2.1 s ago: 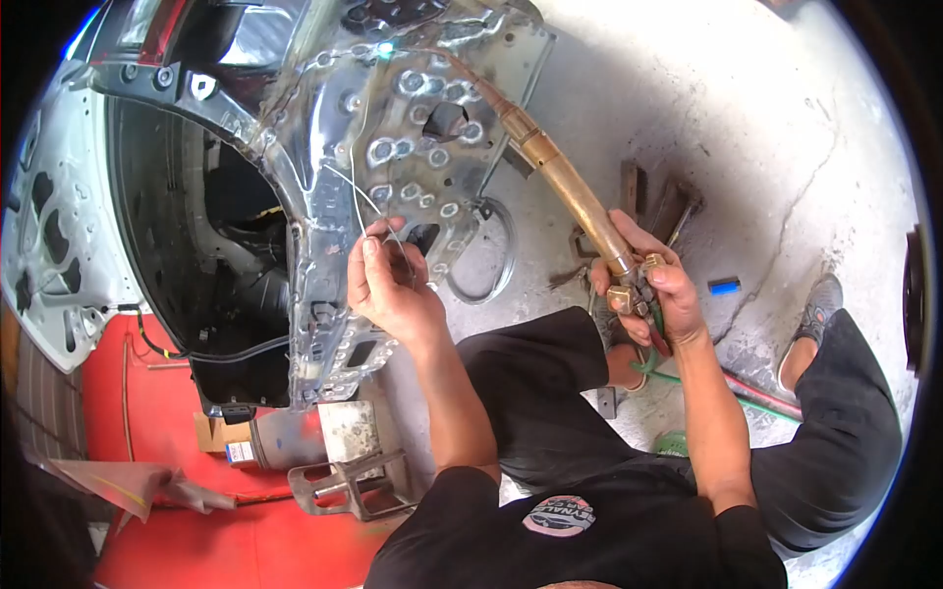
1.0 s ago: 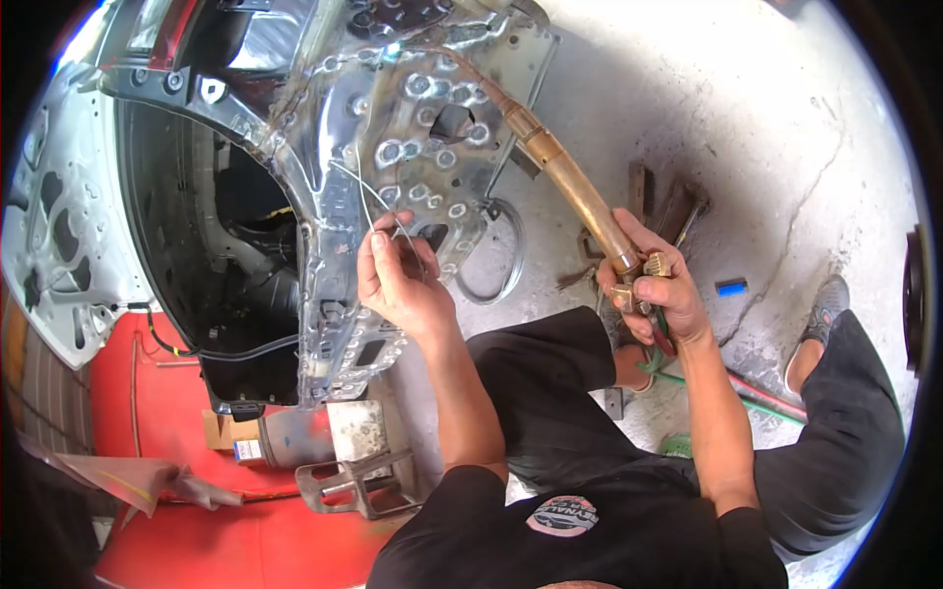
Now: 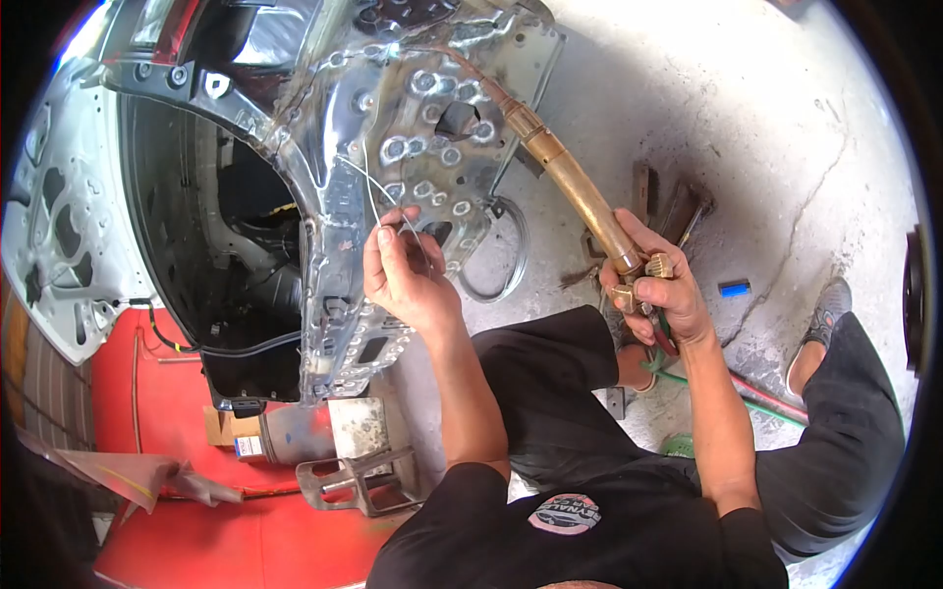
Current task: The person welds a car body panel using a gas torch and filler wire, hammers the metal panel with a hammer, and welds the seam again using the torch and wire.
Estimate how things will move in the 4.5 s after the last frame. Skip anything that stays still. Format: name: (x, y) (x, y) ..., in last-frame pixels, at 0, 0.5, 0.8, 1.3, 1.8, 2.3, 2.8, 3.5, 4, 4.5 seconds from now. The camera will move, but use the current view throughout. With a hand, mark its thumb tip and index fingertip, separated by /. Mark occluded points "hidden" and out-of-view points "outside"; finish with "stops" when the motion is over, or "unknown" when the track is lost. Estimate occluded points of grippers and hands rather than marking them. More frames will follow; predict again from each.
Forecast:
right hand: (640, 288)/(614, 215) (663, 257)/(614, 214) (663, 260)/(613, 216) (660, 262)/(613, 215) (660, 262)/(614, 215) (659, 264)/(615, 214) (661, 265)/(616, 214) (661, 266)/(615, 216) (643, 291)/(615, 217) (642, 291)/(615, 215)

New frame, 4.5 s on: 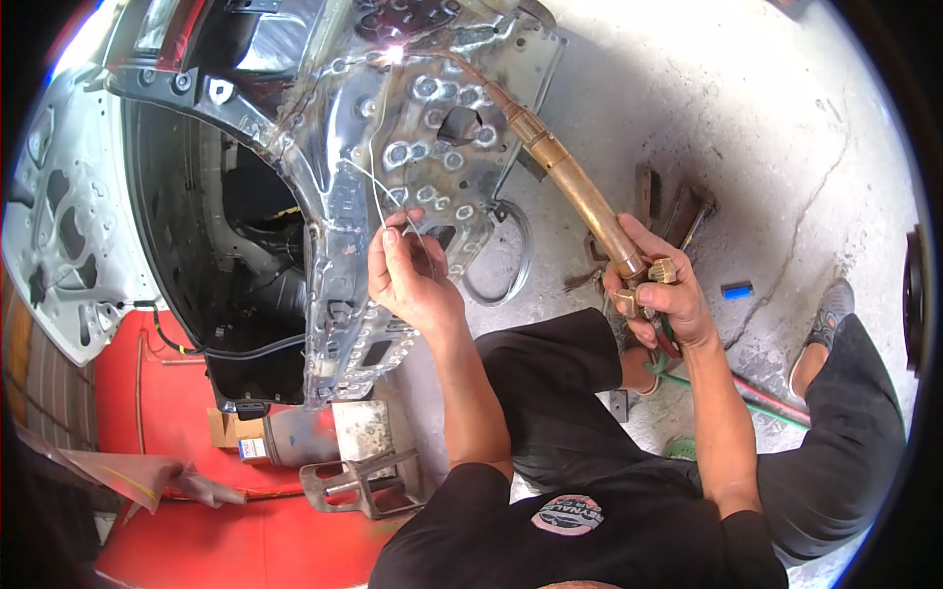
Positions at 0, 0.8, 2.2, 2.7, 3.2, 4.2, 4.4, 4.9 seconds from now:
right hand: (643, 295)/(616, 219) (663, 266)/(617, 219) stops

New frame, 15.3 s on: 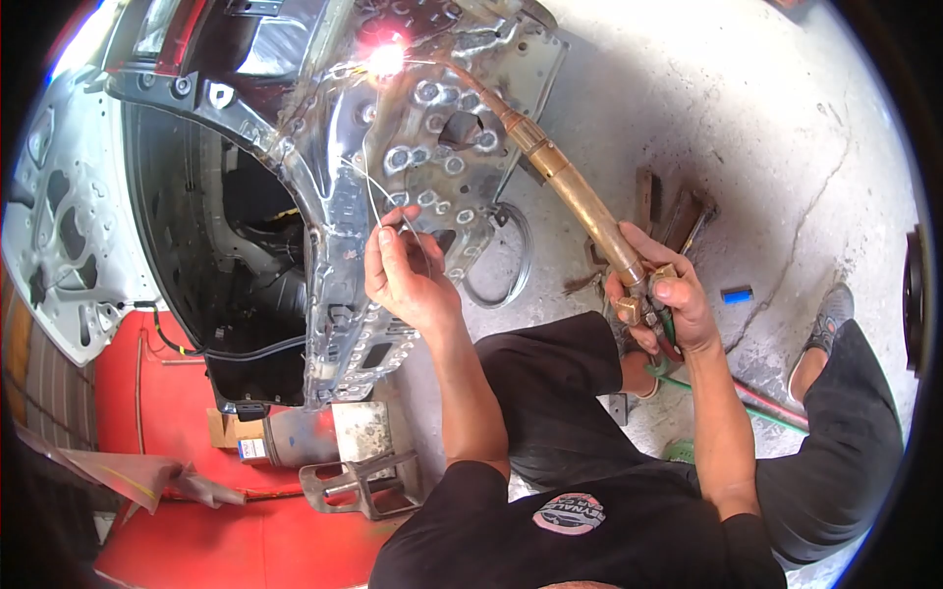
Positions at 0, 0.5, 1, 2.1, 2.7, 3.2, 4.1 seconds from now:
brass gas welding torch: (563, 178) (563, 177) (595, 167) (572, 169) stops
thin bent filler wire: (367, 178) (365, 179) (317, 173) (365, 179) stops
right hand: (663, 282)/(614, 228) (668, 281)/(617, 228) (691, 295)/(647, 214) (680, 259)/(627, 216) stops

